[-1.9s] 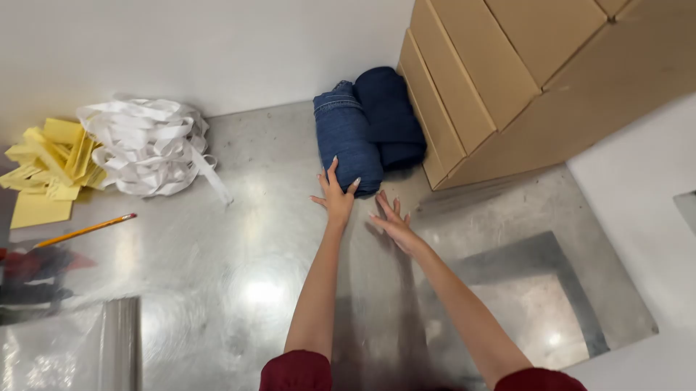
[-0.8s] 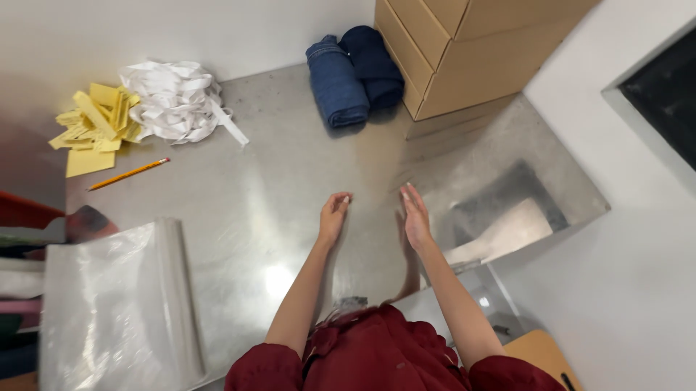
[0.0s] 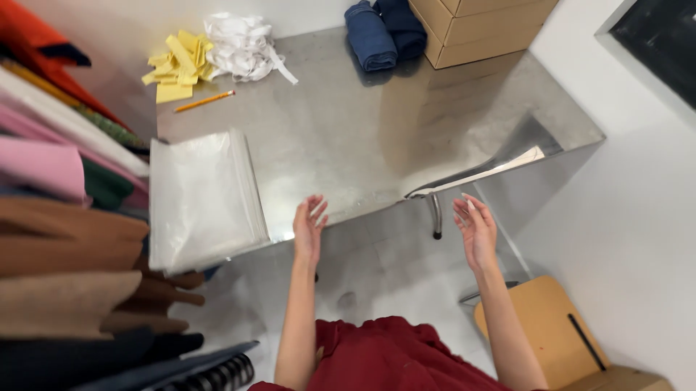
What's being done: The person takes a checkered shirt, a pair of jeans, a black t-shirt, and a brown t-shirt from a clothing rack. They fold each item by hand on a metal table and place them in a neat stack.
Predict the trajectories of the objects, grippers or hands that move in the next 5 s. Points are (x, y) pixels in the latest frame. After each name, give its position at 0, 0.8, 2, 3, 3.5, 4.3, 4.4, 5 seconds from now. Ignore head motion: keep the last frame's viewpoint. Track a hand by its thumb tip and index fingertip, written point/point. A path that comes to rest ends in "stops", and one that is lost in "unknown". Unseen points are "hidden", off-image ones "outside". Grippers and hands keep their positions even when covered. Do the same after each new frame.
black and white checkered pants: (217, 376) (217, 376) outside outside (326, 357) (423, 363) (423, 368) (427, 332)
left hand: (305, 201)/(314, 198) (167, 373)/(184, 351) outside (175, 374)/(184, 380) outside/(275, 334) (452, 379)/(449, 358) outside/(436, 363) (340, 314)/(345, 299)
right hand: (470, 205)/(467, 197) (323, 299)/(314, 286) outside (151, 386)/(142, 386) (324, 354)/(325, 353) (452, 363)/(470, 380) (457, 369)/(458, 366) (519, 352)/(519, 352)

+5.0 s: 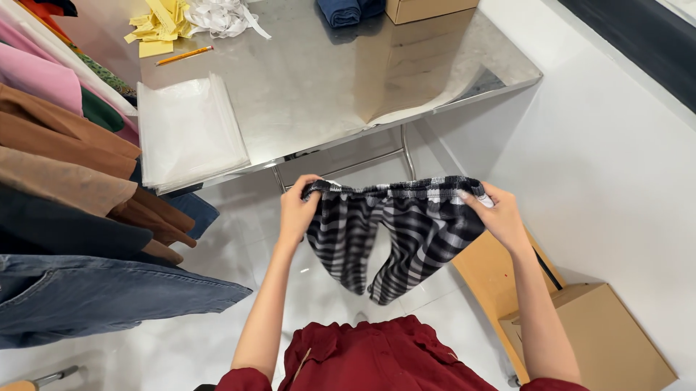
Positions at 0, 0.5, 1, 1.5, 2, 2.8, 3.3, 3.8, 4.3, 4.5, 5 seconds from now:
black and white checkered pants: (397, 223) (389, 242) (377, 218) (392, 229) (423, 237) (399, 232) (358, 174) (348, 107) (356, 81) (356, 83) (357, 76)
left hand: (318, 192)/(322, 177) (314, 219)/(313, 222) (396, 192)/(391, 188) (433, 217)/(436, 200) (430, 214)/(397, 179) (384, 201)/(384, 194) (340, 134)/(346, 120) (324, 84)/(329, 71) (317, 28)/(324, 14) (319, 36)/(323, 23) (330, 23)/(330, 29)
right hand: (460, 194)/(461, 196) (459, 241)/(459, 239) (402, 191)/(393, 197) (429, 197)/(421, 198) (449, 216)/(449, 214) (462, 215)/(455, 207) (393, 137)/(387, 135) (372, 76)/(368, 73) (361, 25)/(361, 21) (359, 30)/(357, 28) (360, 27)/(364, 34)

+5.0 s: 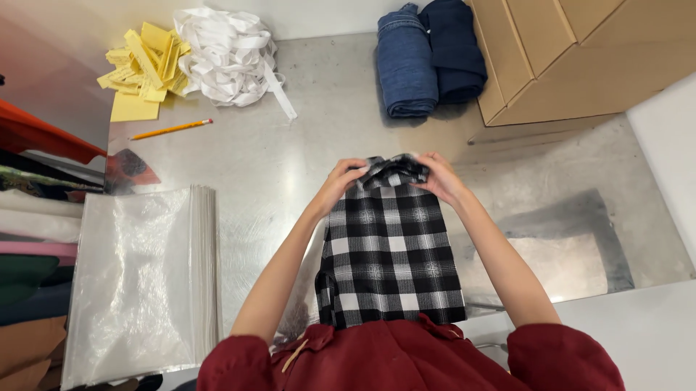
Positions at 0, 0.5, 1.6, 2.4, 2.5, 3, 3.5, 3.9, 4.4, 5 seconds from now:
black and white checkered pants: (389, 244) (390, 262) (386, 256) (392, 268) (389, 267) (382, 269) (380, 267) (388, 274) (391, 276) (398, 274)
left hand: (366, 170)/(367, 163) (348, 194)/(338, 187) (345, 198)/(351, 194) (355, 218)/(356, 188) (351, 213)/(358, 192) (356, 236)/(344, 224) (340, 223)/(338, 197) (359, 251)/(349, 219) (361, 250)/(349, 221) (372, 245)/(367, 217)
right hand: (417, 152)/(420, 156) (410, 207)/(426, 176) (404, 191)/(403, 191) (409, 206)/(404, 188) (409, 210)/(404, 191) (408, 218)/(408, 199) (399, 217)/(391, 196) (402, 236)/(405, 211) (402, 245)/(395, 211) (421, 232)/(411, 205)

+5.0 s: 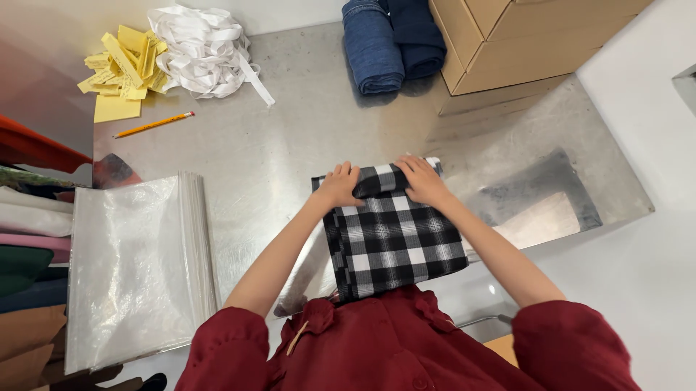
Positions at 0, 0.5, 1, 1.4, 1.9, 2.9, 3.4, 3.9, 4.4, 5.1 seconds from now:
black and white checkered pants: (389, 230) (393, 230) (401, 227) (400, 232) (411, 228) (398, 220) (386, 194) (387, 191) (390, 187) (381, 176)
left hand: (363, 206)/(355, 180) (356, 198)/(350, 173) (372, 189)/(363, 176) (372, 209)/(370, 178) (398, 206)/(394, 182) (374, 179)/(370, 155) (355, 179)/(368, 160) (364, 182)/(371, 148) (365, 191)/(377, 165) (374, 177)/(370, 187)
right hand: (407, 189)/(395, 163) (402, 193)/(392, 164) (415, 189)/(408, 168) (419, 205)/(411, 178) (432, 206)/(431, 167) (423, 178)/(418, 162) (408, 197)/(411, 172) (412, 188)/(410, 157) (410, 204)/(410, 182) (384, 196)/(395, 181)

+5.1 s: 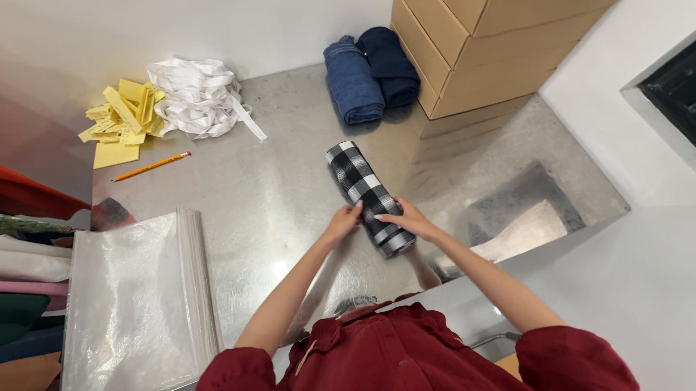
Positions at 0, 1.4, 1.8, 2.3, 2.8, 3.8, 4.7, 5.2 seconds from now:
black and white checkered pants: (369, 198) (358, 47) (364, 48) (365, 48) (370, 55) stops
left hand: (363, 199)/(360, 209) (359, 50)/(354, 50) (364, 65)/(349, 61) (383, 48)/(372, 36) (344, 74)/(337, 64) (148, 283)/(179, 272) outside outside
right hand: (373, 216)/(383, 202) (366, 72)/(379, 73) (373, 71)/(387, 84) (371, 77)/(386, 84) (391, 74)/(403, 79) (388, 233)/(381, 233) outside outside

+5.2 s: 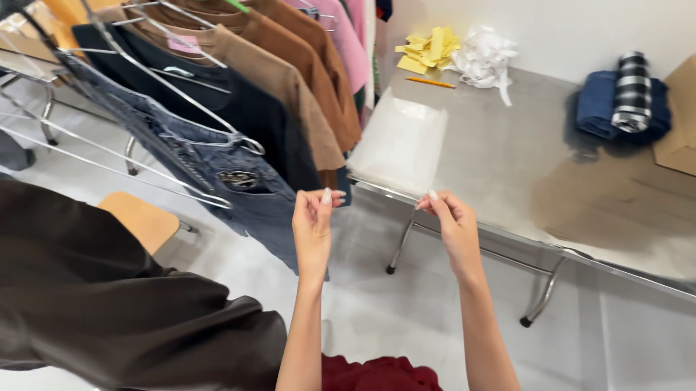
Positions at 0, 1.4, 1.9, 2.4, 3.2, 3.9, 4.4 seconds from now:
blue jeans with pocket patch: (212, 174) (223, 164) (270, 196) (337, 232) (454, 271) (488, 303) (484, 304)
left hand: (326, 189)/(323, 208) (279, 156)/(258, 146) (307, 179)/(299, 171) (330, 183)/(331, 173) (378, 219)/(378, 209) (431, 230)/(431, 225) (558, 315)/(551, 314)
right hand: (432, 195)/(421, 208) (269, 144)/(283, 145) (306, 172)/(317, 170) (336, 189)/(339, 179) (566, 272)/(574, 267) (628, 326)/(632, 319) (571, 314)/(567, 313)

